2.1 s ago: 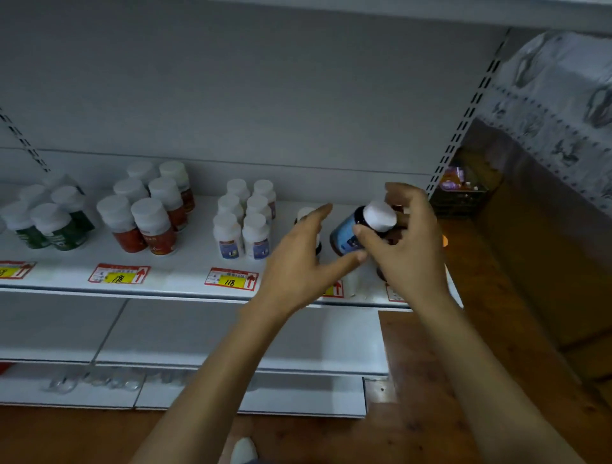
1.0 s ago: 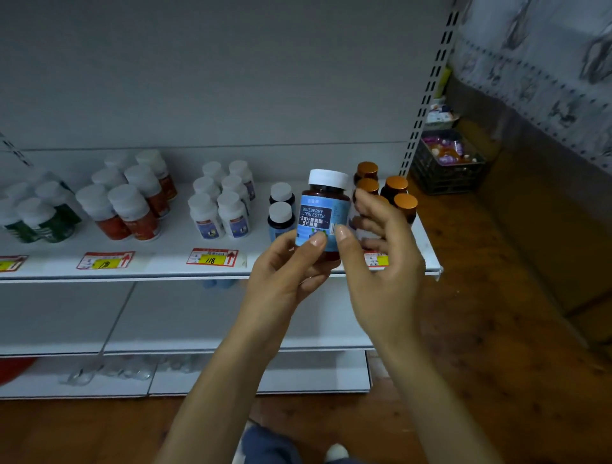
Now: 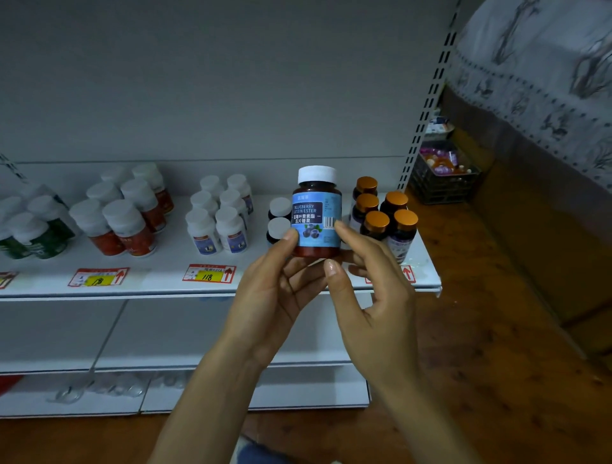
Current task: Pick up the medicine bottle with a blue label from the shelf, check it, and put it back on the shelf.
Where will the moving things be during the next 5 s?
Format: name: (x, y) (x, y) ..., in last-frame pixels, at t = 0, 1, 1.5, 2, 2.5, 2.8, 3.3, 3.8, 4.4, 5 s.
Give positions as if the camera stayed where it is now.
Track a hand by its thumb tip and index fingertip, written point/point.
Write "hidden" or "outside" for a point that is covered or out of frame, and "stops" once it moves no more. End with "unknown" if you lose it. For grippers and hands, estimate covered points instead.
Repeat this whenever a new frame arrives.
blue-label bottle with white cap: (317, 212) (289, 218) (288, 216) (317, 218) (312, 219) (323, 218) (336, 218) (340, 220) (322, 225) (317, 224)
left hand: (296, 234)/(322, 229) (282, 241)/(290, 228) (285, 242)/(281, 227) (305, 243)/(307, 229) (302, 246)/(307, 227) (303, 246)/(311, 230) (320, 248)/(324, 228) (323, 250)/(324, 228) (315, 247)/(325, 232) (293, 236)/(325, 235)
right hand: (334, 262)/(340, 223) (301, 278)/(314, 225) (295, 259)/(304, 211) (317, 258)/(333, 219) (313, 258)/(328, 206) (329, 254)/(342, 215) (346, 255)/(353, 217) (347, 258)/(342, 241) (346, 250)/(351, 206) (332, 273)/(322, 239)

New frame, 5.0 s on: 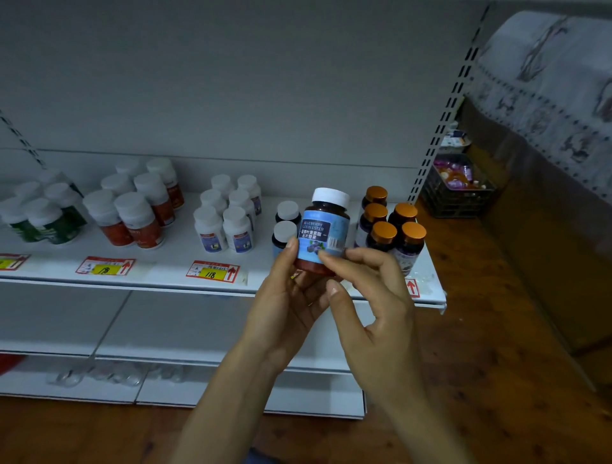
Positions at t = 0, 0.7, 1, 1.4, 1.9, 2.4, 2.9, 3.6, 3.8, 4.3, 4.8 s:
blue-label bottle with white cap: (322, 232) (306, 236) (305, 240) (323, 258) (316, 242) (310, 235) stops
blue-label bottle with white cap: (284, 237) (284, 237) (284, 237) (284, 237) (284, 237) (275, 228) (306, 243) (332, 247) (342, 245) (355, 249) (357, 248)
left hand: (297, 241)/(330, 242) (292, 240)/(328, 250) (290, 237)/(323, 246) (320, 285)/(311, 239) (283, 246)/(277, 219) (289, 223)/(273, 207) (292, 217)/(285, 207) (350, 273)/(315, 227) (319, 247)/(323, 235) (351, 259)/(347, 235) (381, 292)/(339, 219)
right hand: (333, 282)/(325, 247) (335, 274)/(336, 248) (328, 276)/(337, 239) (323, 264)/(345, 219) (311, 244)/(322, 222) (310, 237)/(323, 220) (300, 284)/(319, 243) (321, 288)/(350, 251) (333, 279)/(353, 250) (359, 281)/(344, 266) (378, 271)/(342, 264)

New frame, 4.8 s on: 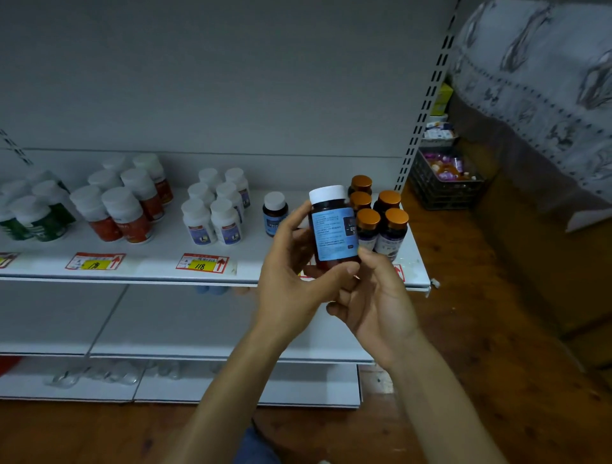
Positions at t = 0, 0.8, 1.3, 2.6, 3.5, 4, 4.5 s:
blue-label bottle with white cap: (334, 228) (278, 241) (270, 229) stops
blue-label bottle with white cap: (275, 213) (275, 213) (275, 213) (321, 214) (311, 232) (318, 231) (313, 226)
left hand: (359, 270)/(317, 202) (296, 250)/(275, 224) (282, 235)/(265, 217) (293, 228)/(311, 234) (293, 264)/(309, 254) (309, 266)/(301, 245) (329, 269)/(294, 237)
right hand: (356, 251)/(322, 246) (296, 265)/(295, 250) (297, 206)/(307, 195) (345, 169)/(326, 173) (323, 258)/(345, 206) (325, 246)/(335, 211) (331, 236)/(328, 213)

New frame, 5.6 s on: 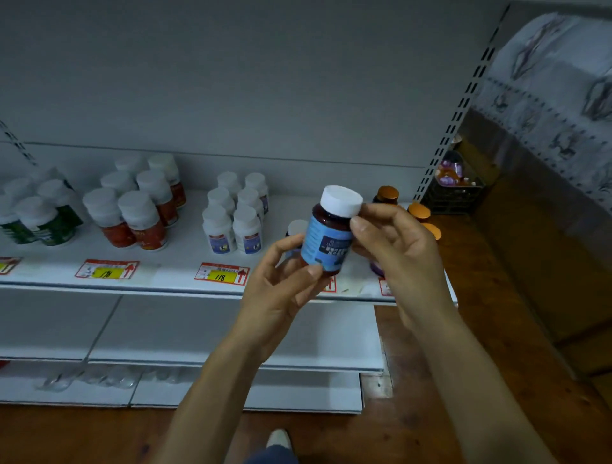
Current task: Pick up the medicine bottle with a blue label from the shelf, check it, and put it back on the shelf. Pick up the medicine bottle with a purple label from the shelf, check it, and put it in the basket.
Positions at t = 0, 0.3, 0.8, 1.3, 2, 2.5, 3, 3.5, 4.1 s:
blue-label bottle with white cap: (330, 231) (314, 188) (302, 185) (302, 208) stops
purple-label bottle with orange cap: (431, 233) (431, 233) (431, 233) (431, 233) (431, 233) (433, 247) (445, 228) (411, 215) (427, 193)
left hand: (326, 267)/(311, 238) (301, 224)/(298, 189) (299, 251)/(300, 232) (300, 237)/(299, 227) (424, 244)/(418, 229) (448, 280)/(437, 263) (444, 255)/(431, 242) (386, 231)/(425, 239) (429, 217)/(429, 220)
right hand: (354, 221)/(354, 205) (317, 184)/(330, 148) (301, 178)/(311, 170) (297, 203)/(309, 194) (441, 202)/(452, 178) (421, 249)/(432, 220) (485, 196)/(460, 192) (430, 201)/(422, 204) (446, 212)/(449, 190)

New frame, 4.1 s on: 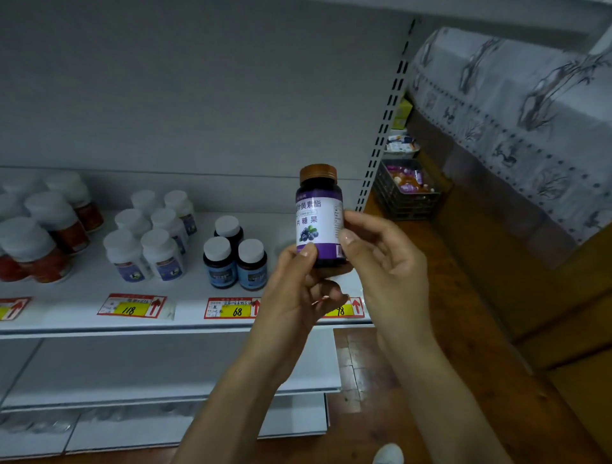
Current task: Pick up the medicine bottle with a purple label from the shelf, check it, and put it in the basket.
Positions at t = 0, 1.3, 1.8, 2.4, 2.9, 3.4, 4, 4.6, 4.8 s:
purple-label bottle with orange cap: (320, 216) (275, 219) (287, 229) (302, 228) (317, 236) (348, 255) (365, 267) (348, 265) (348, 265)
left hand: (322, 243)/(333, 243) (300, 265)/(281, 236) (314, 286)/(291, 252) (276, 267)/(302, 257) (306, 293)/(283, 264) (306, 276)/(331, 269) (328, 282)/(308, 255) (329, 270)/(308, 256) (330, 271)/(307, 256)
right hand: (343, 235)/(345, 212) (257, 265)/(290, 220) (266, 265)/(303, 227) (305, 257)/(303, 231) (319, 255)/(323, 226) (332, 270)/(357, 232) (347, 276)/(376, 252) (343, 289)/(359, 255) (339, 288)/(362, 251)

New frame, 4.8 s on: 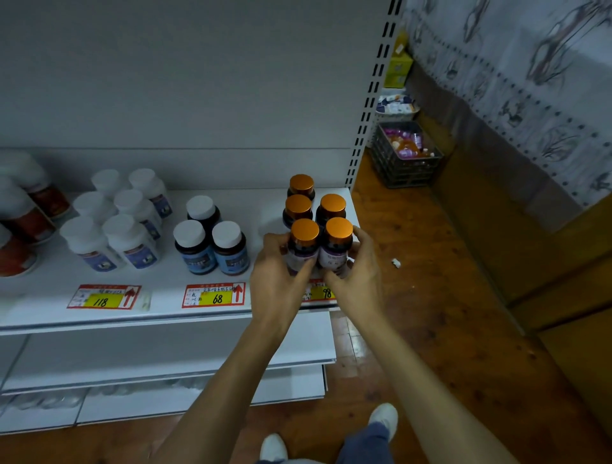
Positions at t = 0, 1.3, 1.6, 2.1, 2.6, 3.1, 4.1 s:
purple-label bottle with orange cap: (302, 246) (215, 284) (212, 287) (220, 283) (193, 271) (223, 266) (249, 259)
left hand: (314, 254)/(289, 238) (261, 253)/(268, 221) (255, 249)/(253, 214) (268, 261)/(254, 210) (213, 234)/(246, 223) (240, 244)/(247, 212) (213, 232)/(249, 217)
right hand: (326, 269)/(350, 229) (262, 292)/(297, 248) (252, 300)/(301, 243) (246, 298)/(287, 233) (232, 290)/(274, 232) (287, 274)/(266, 246) (307, 252)/(260, 253)

